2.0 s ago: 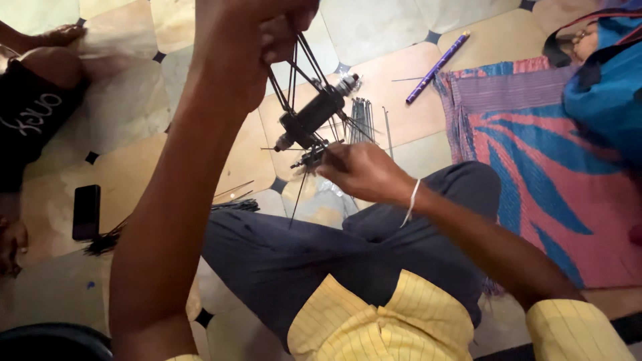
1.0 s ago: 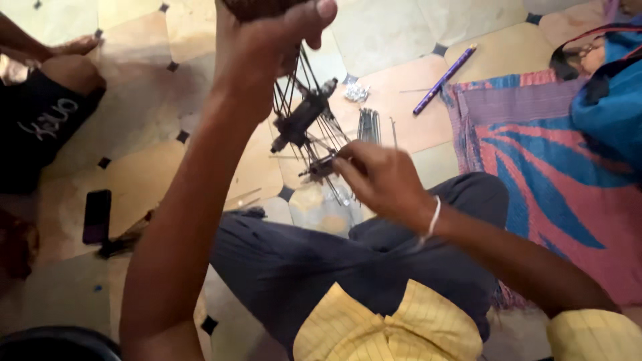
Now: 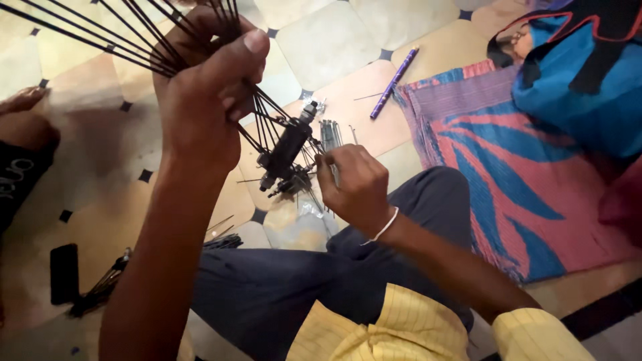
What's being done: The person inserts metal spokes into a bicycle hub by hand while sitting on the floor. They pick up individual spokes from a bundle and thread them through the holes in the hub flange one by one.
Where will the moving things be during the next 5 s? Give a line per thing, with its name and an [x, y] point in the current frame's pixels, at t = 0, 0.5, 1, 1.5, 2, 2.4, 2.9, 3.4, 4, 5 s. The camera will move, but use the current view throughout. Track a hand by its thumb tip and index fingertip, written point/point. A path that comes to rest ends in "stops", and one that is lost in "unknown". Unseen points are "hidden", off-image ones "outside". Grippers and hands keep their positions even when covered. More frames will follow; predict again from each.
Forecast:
black hub threaded with spokes: [287, 148] [269, 146] [287, 156] [280, 164] [276, 156] [275, 152] [272, 146] [275, 144] [264, 154] [276, 167]
left hand: [255, 39]/[244, 36] [237, 47]/[227, 38] [290, 82]/[279, 64] [272, 83]/[272, 71] [153, 4]/[147, 8] [189, 15]/[222, 60] [129, 1]/[178, 75] [109, 13]/[163, 77] [138, 23]/[169, 71] outside/[196, 36]
right hand: [317, 160]/[327, 158] [330, 187]/[330, 180] [307, 28]/[315, 19] [302, 122]/[330, 159] [305, 133]/[322, 163] [296, 146]/[302, 181] [317, 151]/[322, 136] [296, 161]/[312, 151] [317, 152]/[313, 140] [319, 184]/[318, 167]

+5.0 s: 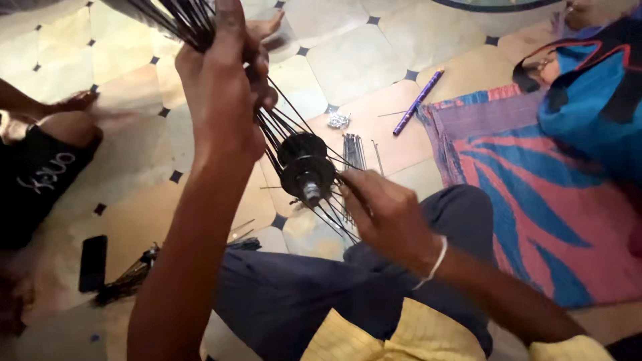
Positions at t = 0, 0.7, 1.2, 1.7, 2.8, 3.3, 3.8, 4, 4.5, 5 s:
black hub threaded with spokes: [306, 168] hidden [299, 163] [128, 185] [58, 149] [149, 181] [193, 213] [176, 216] stops
left hand: outside/[248, 42] [364, 68]/[328, 82] [232, 21]/[237, 63] [38, 159]/[68, 169] outside [82, 198]/[100, 203] [116, 258]/[111, 262] [116, 249]/[102, 254] [237, 156]/[238, 158] [299, 177]/[310, 183]
right hand: [343, 189]/[343, 172] [394, 100]/[393, 50] [342, 193]/[276, 198] [264, 191]/[268, 207] [197, 199]/[172, 207] [226, 181]/[235, 171] [265, 206]/[256, 194] [285, 192]/[275, 180] [318, 144]/[321, 140] [318, 189]/[311, 171]

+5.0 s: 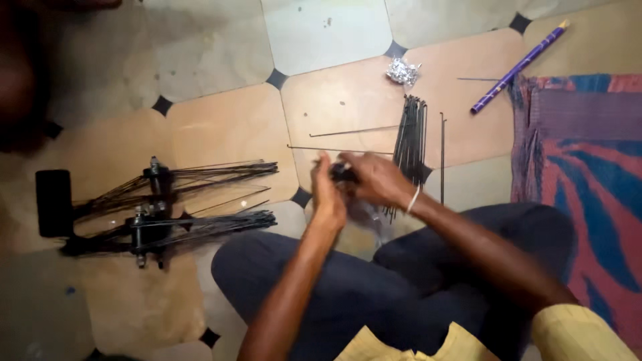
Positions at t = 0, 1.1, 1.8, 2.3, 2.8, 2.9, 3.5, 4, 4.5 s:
bare black bicycle hub: [342, 173] [338, 184] [333, 172] [333, 190] [326, 198] [325, 199] [324, 203] stops
single metal spoke: [356, 130] [356, 130] [337, 122] [331, 135] [436, 140] [436, 145] [433, 169] hidden hidden
single metal spoke: [336, 150] [336, 150] [336, 150] [336, 150] [336, 150] [336, 150] [338, 143] [429, 157] hidden
left hand: [321, 154]/[331, 162] [299, 152]/[314, 156] [302, 136]/[311, 144] [309, 152]/[311, 157] [295, 162]/[304, 168] [294, 164]/[303, 170] [298, 167]/[299, 175] [299, 170]/[308, 177] [302, 170]/[309, 176]
right hand: [346, 181]/[340, 154] [358, 132]/[360, 120] [362, 132]/[359, 123] [343, 148]/[345, 143] [433, 153]/[435, 149] [424, 164]/[426, 158] [339, 157]/[341, 146] [422, 165]/[428, 164] [405, 158]/[410, 151]

